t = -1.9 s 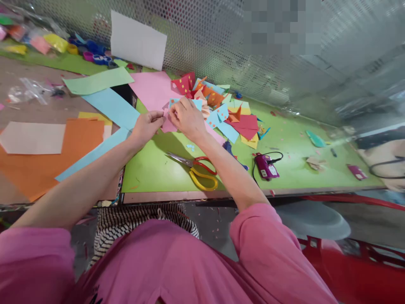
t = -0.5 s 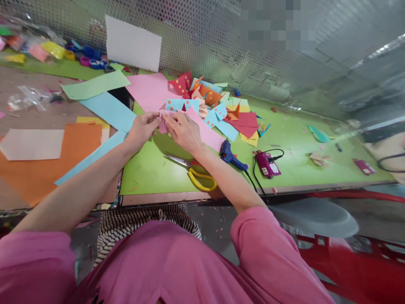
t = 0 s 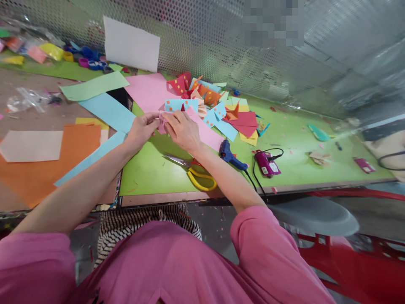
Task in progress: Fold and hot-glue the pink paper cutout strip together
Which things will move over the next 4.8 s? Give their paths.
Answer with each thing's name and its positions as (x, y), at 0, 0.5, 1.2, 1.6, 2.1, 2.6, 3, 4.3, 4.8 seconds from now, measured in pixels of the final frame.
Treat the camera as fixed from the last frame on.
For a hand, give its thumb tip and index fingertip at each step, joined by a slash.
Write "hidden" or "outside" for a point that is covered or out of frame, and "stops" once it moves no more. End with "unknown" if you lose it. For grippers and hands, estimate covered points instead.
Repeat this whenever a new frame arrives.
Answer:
pink paper cutout strip: (163, 122) (171, 122) (174, 126) (172, 125) (169, 123) (169, 123) (169, 124) (171, 118) (171, 118)
blue hot glue gun: (230, 155) (230, 155) (230, 155) (230, 155) (230, 155) (228, 156) (227, 156) hidden (184, 130)
left hand: (160, 121)/(164, 117) (159, 121)/(162, 118) (160, 118)/(161, 120) (157, 114)/(161, 119) (130, 94)/(135, 97) (137, 108)/(137, 102) (152, 132)/(147, 131) (165, 128)/(164, 126) (164, 128)/(164, 127)
right hand: (165, 122)/(160, 114) (178, 117)/(179, 125) (199, 140)/(198, 142) (205, 146)/(205, 148) (209, 140)/(211, 146) (207, 140)/(206, 140) (230, 164)/(228, 151) unknown

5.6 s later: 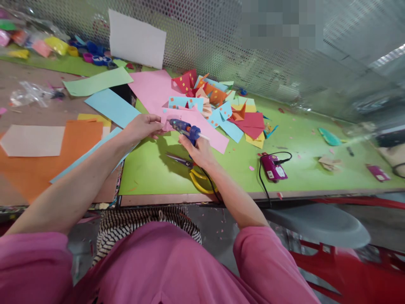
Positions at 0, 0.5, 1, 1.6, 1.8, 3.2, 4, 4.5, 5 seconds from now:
pink paper cutout strip: (175, 116) (176, 116) (177, 119) (178, 120) (179, 120) (179, 120) (167, 124) (176, 117) (177, 118)
blue hot glue gun: (189, 130) (191, 131) (215, 147) (230, 157) (222, 159) stops

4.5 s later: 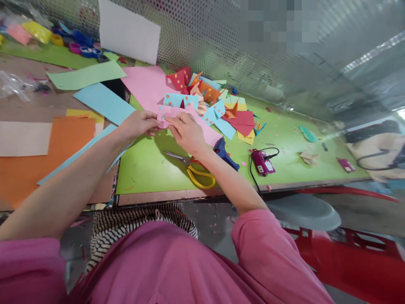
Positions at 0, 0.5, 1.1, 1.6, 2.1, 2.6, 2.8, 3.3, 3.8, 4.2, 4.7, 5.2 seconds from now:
pink paper cutout strip: (172, 114) (173, 115) (175, 118) (175, 119) (186, 110) (182, 112) (185, 111) (177, 107) (175, 114) stops
blue hot glue gun: (224, 153) (224, 153) (224, 153) (224, 153) (224, 153) (224, 153) (224, 153) (224, 152) (224, 151) (256, 136) (193, 132) (192, 133)
tiny light blue paper dot: (161, 117) (162, 118) (163, 119) (163, 119) (171, 116) (168, 114) (167, 113) (165, 112) (160, 118) (162, 115) stops
left hand: (163, 125)/(162, 123) (164, 125)/(160, 124) (161, 125)/(161, 123) (161, 122)/(160, 123) (174, 120)/(165, 119) (175, 119)/(168, 118) (176, 123)/(171, 119) (165, 115)/(160, 113) (160, 117)/(161, 115) stops
right hand: (169, 123)/(164, 119) (170, 128)/(162, 118) (182, 128)/(177, 127) (196, 138)/(195, 143) (176, 119)/(177, 133) (174, 122)/(174, 133) (178, 119)/(177, 131) (195, 136)/(193, 139) (226, 157)/(226, 148) (233, 140)/(225, 132) (182, 139)/(182, 148) (181, 139)/(183, 147)

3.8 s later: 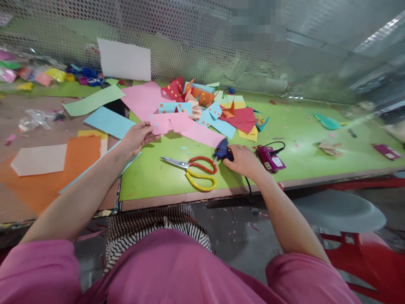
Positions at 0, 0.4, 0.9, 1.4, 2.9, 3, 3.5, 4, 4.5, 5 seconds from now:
blue hot glue gun: (223, 151) (243, 133) (183, 137) (182, 137) (182, 138) (183, 139) (183, 138) (181, 138) (187, 137) (214, 162)
right hand: (227, 158)/(227, 149) (224, 140)/(218, 133) (175, 145)/(178, 153) (175, 144)/(179, 152) (174, 145)/(182, 155) (174, 145)/(182, 155) (174, 144)/(182, 154) (173, 144)/(181, 153) (179, 143)/(183, 151) (217, 173)/(218, 165)

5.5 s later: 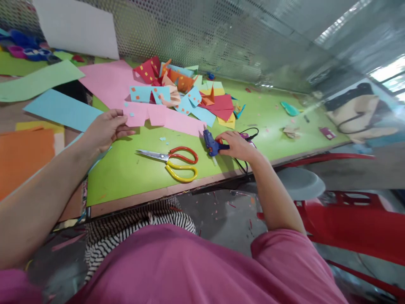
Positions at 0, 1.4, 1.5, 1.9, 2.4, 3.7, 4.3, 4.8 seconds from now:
right hand: (218, 151)/(215, 144) (166, 138)/(169, 135) (166, 138)/(168, 132) (170, 140)/(168, 136) (163, 137)/(163, 137) (140, 125)/(148, 118) (146, 126)/(139, 123) (145, 135)/(138, 124)

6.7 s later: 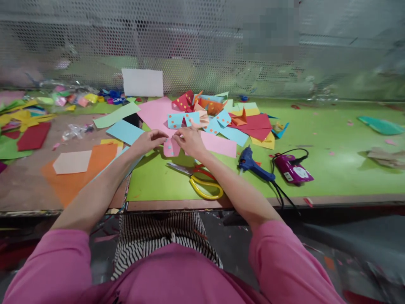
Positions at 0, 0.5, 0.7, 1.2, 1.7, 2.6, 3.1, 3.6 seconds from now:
pink paper cutout strip: (172, 145) (172, 147) (172, 146) (170, 144) (173, 144) (158, 143) stops
left hand: (168, 140)/(167, 139) (170, 141)/(166, 139) (169, 141)/(166, 138) (164, 145)/(165, 135) (149, 127)/(151, 124) (160, 137)/(159, 141) stops
right hand: (173, 136)/(173, 139) (173, 135)/(173, 139) (173, 135)/(173, 139) (174, 134)/(172, 132) (210, 160)/(209, 162) (224, 166)/(219, 162) (235, 164)/(231, 162) (248, 172)/(249, 162)

